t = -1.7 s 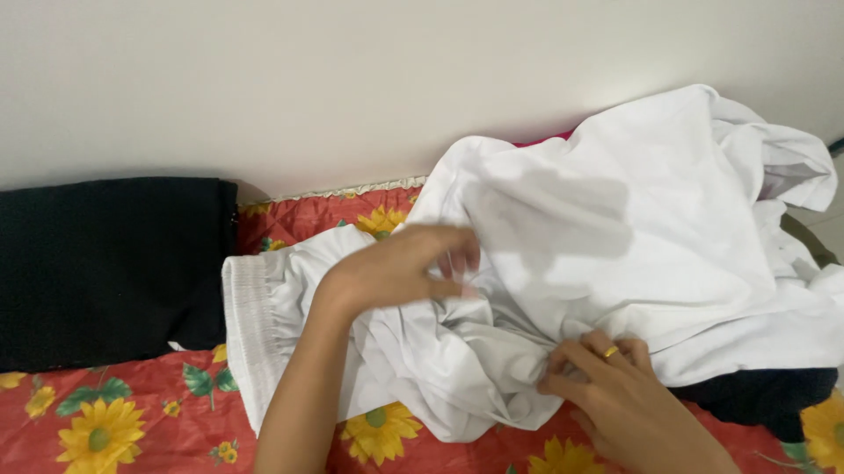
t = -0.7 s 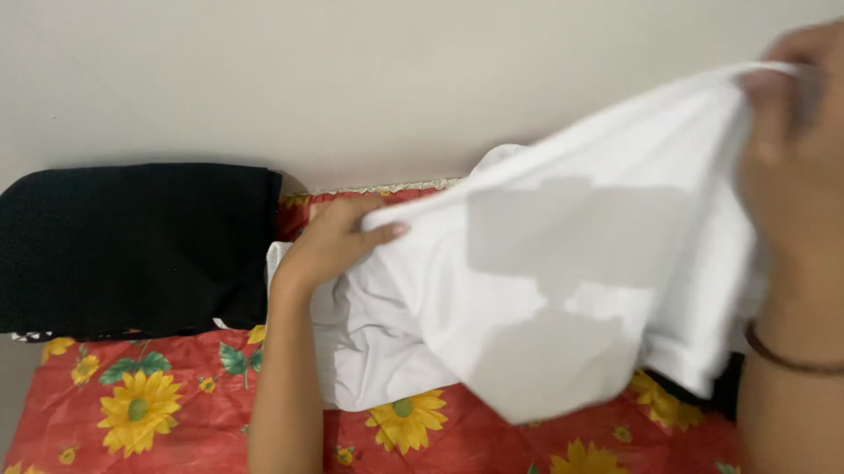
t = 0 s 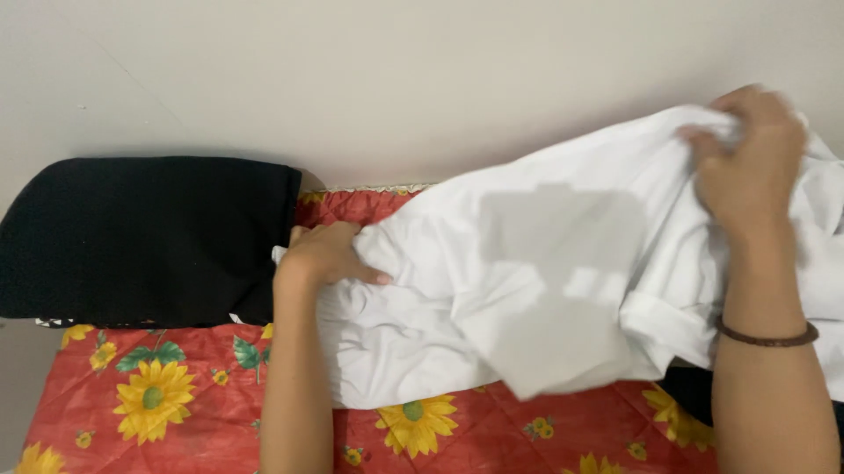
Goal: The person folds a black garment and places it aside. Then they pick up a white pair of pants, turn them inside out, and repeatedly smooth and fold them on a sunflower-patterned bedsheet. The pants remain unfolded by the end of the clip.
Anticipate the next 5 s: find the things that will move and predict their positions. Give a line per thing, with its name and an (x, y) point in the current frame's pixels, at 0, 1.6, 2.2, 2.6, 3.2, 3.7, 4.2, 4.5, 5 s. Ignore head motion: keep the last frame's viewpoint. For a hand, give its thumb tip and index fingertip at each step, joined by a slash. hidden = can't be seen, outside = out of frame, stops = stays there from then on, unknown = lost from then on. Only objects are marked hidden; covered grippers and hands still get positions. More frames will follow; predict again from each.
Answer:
white pants: (541, 270) (559, 269) (569, 268) (568, 268) (569, 327) (553, 279) (554, 274) (563, 279) (593, 266)
left hand: (389, 285)/(364, 242) (308, 338)/(348, 324) (468, 354)/(476, 324) (456, 349)/(474, 344) (426, 246)/(446, 242) (387, 208)/(369, 200) (358, 196)/(359, 195) (479, 178)/(486, 169) (617, 197)/(587, 173)

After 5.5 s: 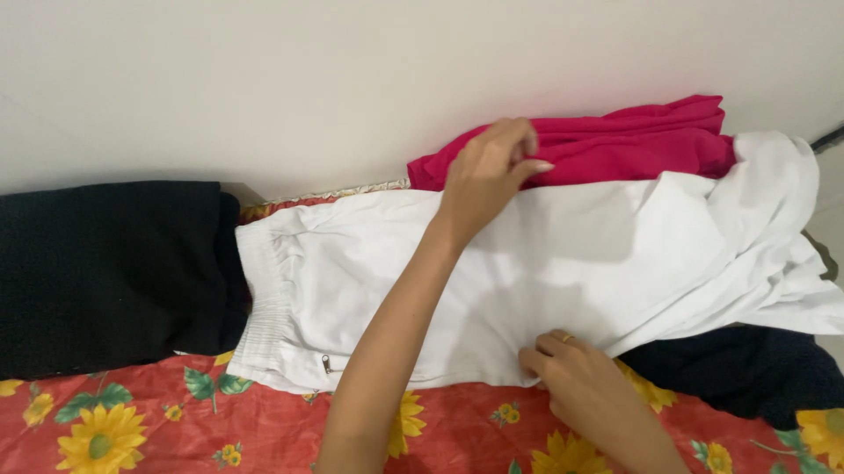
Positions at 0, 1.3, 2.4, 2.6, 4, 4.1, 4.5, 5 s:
white pants: (534, 276) (541, 279) (542, 279) (541, 280) (543, 283) (544, 283) (549, 271) (502, 267)
left hand: (547, 166)/(524, 163) (610, 168)/(574, 177) (618, 167)/(574, 173) (619, 182)/(574, 175) (586, 253)/(554, 232) (590, 247)/(565, 228) (581, 181)/(561, 149) (383, 169)/(354, 158)
right hand: (564, 377)/(537, 378) (694, 349)/(690, 355) (676, 353)/(664, 353) (682, 359)/(662, 362) (624, 352)/(694, 309) (601, 353)/(660, 296) (616, 349)/(627, 342) (478, 416)/(509, 413)

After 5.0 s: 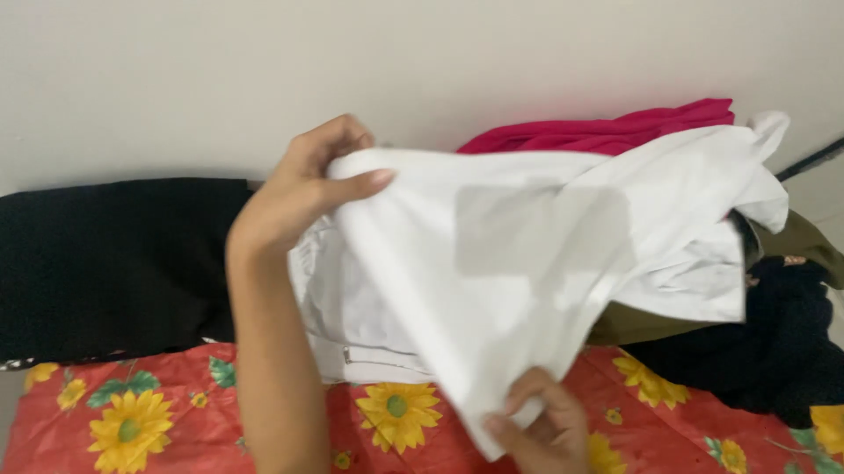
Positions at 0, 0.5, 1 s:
white pants: (508, 270) (428, 292) (437, 277)
left hand: (389, 175)/(362, 165) (286, 248)/(307, 211) (328, 223)/(321, 153)
right hand: (486, 420)/(517, 416) (397, 469)/(390, 375) (540, 311)/(536, 274)

